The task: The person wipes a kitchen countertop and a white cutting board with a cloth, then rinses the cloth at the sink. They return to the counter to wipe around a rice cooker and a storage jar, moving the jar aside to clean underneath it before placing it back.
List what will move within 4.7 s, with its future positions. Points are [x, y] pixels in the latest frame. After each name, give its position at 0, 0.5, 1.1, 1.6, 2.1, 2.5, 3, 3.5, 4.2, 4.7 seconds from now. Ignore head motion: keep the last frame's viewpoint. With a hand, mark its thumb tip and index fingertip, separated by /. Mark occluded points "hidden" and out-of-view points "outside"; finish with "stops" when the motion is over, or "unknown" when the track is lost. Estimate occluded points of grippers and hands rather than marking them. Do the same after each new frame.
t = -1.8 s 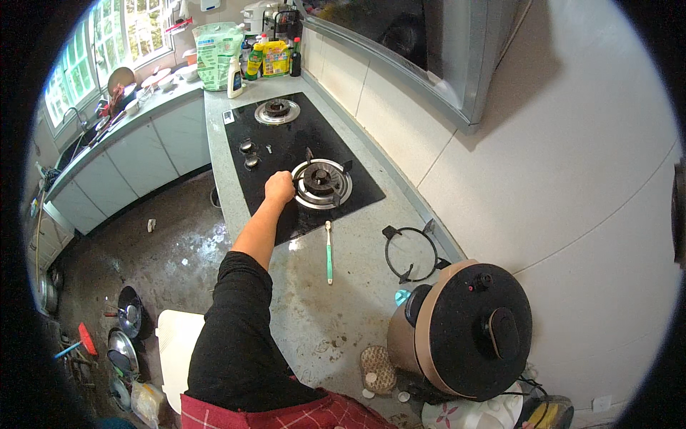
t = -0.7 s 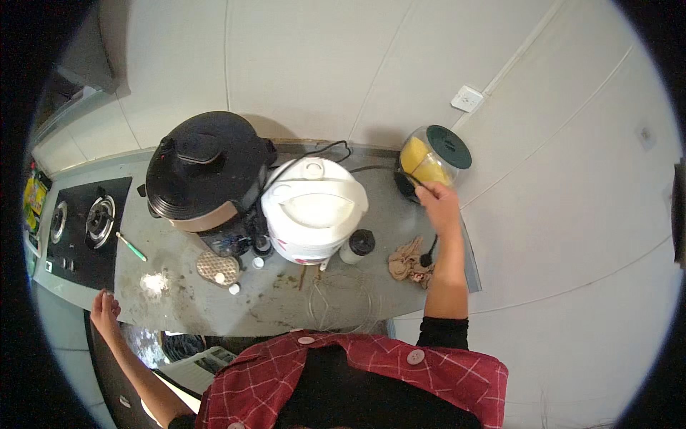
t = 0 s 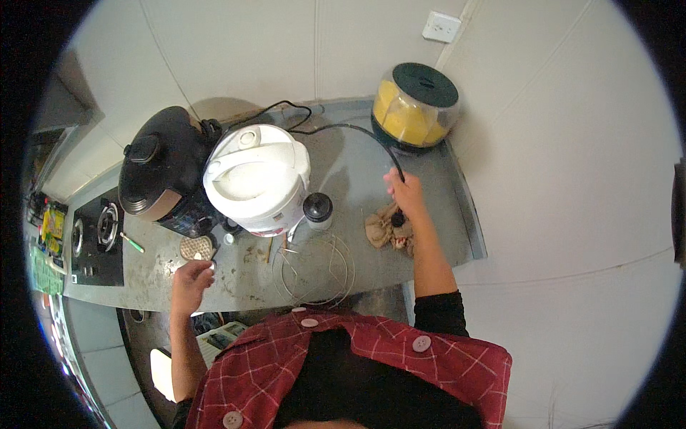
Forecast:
black power cord with plug: [377, 139] [355, 145] [394, 200] [394, 200] [394, 200] [394, 200] [394, 200] [394, 200] [394, 200] [335, 224]
small bottle with black cap: [317, 211] [317, 211] [318, 208] [313, 210] [312, 206] [304, 214] [309, 207] [436, 177] [448, 173] [448, 173]
brown cleaning cloth: [387, 228] [387, 228] [387, 228] [387, 228] [385, 227] [409, 234] [418, 238] [427, 251] [423, 230] [410, 220]
left hand: [209, 273]/[210, 268] [268, 270]/[264, 261] [279, 262]/[273, 252] [318, 236]/[294, 209] [327, 207]/[292, 200] [317, 215]/[281, 206] [315, 215]/[280, 195] [436, 191]/[425, 159] [416, 212]/[411, 187] [360, 257]/[358, 253]
right hand: [392, 172]/[388, 181] [374, 181]/[368, 191] [313, 230]/[328, 183] [322, 225]/[326, 185] [408, 234]/[413, 218] [450, 238]/[455, 228] [472, 244]/[476, 243] [452, 280]/[457, 272] [437, 225]/[455, 204] [399, 226]/[404, 208]

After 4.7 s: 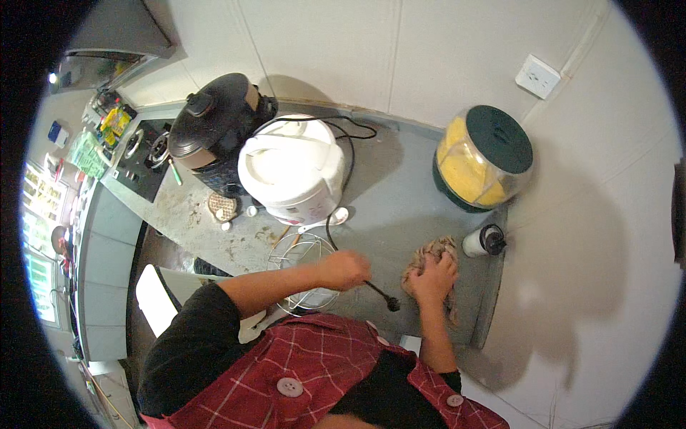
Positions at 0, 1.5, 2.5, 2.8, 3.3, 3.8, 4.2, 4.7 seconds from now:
black power cord with plug: [334, 245] [218, 221] stops
brown cleaning cloth: [432, 268] [412, 162] [363, 147] [357, 149] [395, 144] [398, 145] [380, 151] [418, 187]
round wire steamer rack: [303, 273] [303, 273] [303, 273] [303, 273] [303, 273] [303, 273] [244, 263] [248, 272]
white rice cooker: [292, 168] [292, 168] [304, 157] [299, 171] [294, 165] stops
left hand: [361, 283]/[361, 277] [162, 135]/[162, 136] [279, 151]/[290, 135] [278, 167]/[286, 151] [257, 173]/[260, 156] [228, 260]/[205, 249] [217, 269]/[219, 258] [209, 248]/[224, 225]
right hand: [416, 270]/[430, 255] [394, 156]/[407, 139] [345, 146]/[341, 133] [348, 155]/[342, 141] [389, 149]/[386, 136] [388, 152]/[386, 138] [380, 156]/[381, 142] [429, 182]/[431, 159]

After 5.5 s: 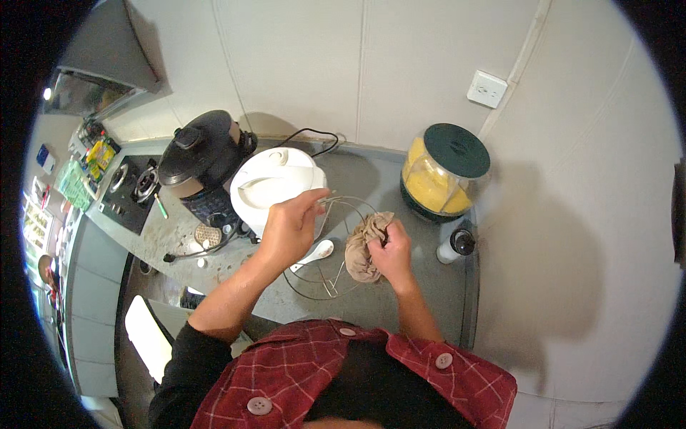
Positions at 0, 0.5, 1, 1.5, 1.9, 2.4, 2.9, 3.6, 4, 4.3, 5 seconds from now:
brown cleaning cloth: [367, 247] [370, 228] [386, 226] [363, 273] [388, 246] [406, 219] [346, 238] [384, 286] [390, 288] [408, 289] [406, 289]
round wire steamer rack: [332, 247] [345, 256] [372, 209] [348, 171] [380, 189] [368, 197] [358, 163] [466, 142] [470, 136] [470, 136] [462, 143]
left hand: [314, 208]/[323, 192] [334, 235]/[355, 213] [335, 220]/[340, 182] [315, 194]/[301, 157] [332, 223]/[321, 173] [326, 222]/[328, 168] [323, 194]/[303, 157] [439, 120]/[435, 130] [419, 139]/[412, 139] [433, 120]/[423, 136] [427, 138]/[428, 145]
right hand: [373, 237]/[376, 222] [385, 222]/[384, 195] [390, 245]/[389, 241] [349, 271]/[348, 261] [388, 231]/[394, 217] [393, 205]/[403, 190] [339, 232]/[331, 222] [371, 299]/[370, 284] [386, 301]/[386, 282] [398, 297]/[404, 276] [395, 287]/[405, 277]

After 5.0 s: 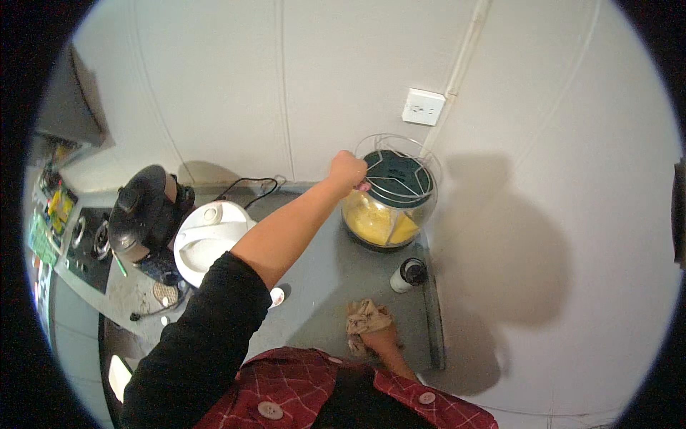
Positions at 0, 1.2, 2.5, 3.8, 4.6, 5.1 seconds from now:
brown cleaning cloth: [366, 322] [340, 326] [270, 270] [278, 303] [280, 205] [315, 200]
white rice cooker: [212, 242] [222, 252] [287, 244] [300, 257] stops
left hand: [362, 168]/[364, 175] [175, 241]/[194, 240] [262, 240]/[261, 225] [271, 224]/[277, 226] [267, 246]/[255, 211] [266, 247]/[256, 206]
right hand: [354, 322]/[363, 310] [343, 313]/[354, 285] [252, 265]/[258, 255] [301, 277]/[308, 274] [269, 215]/[265, 201] [308, 188]/[308, 176]

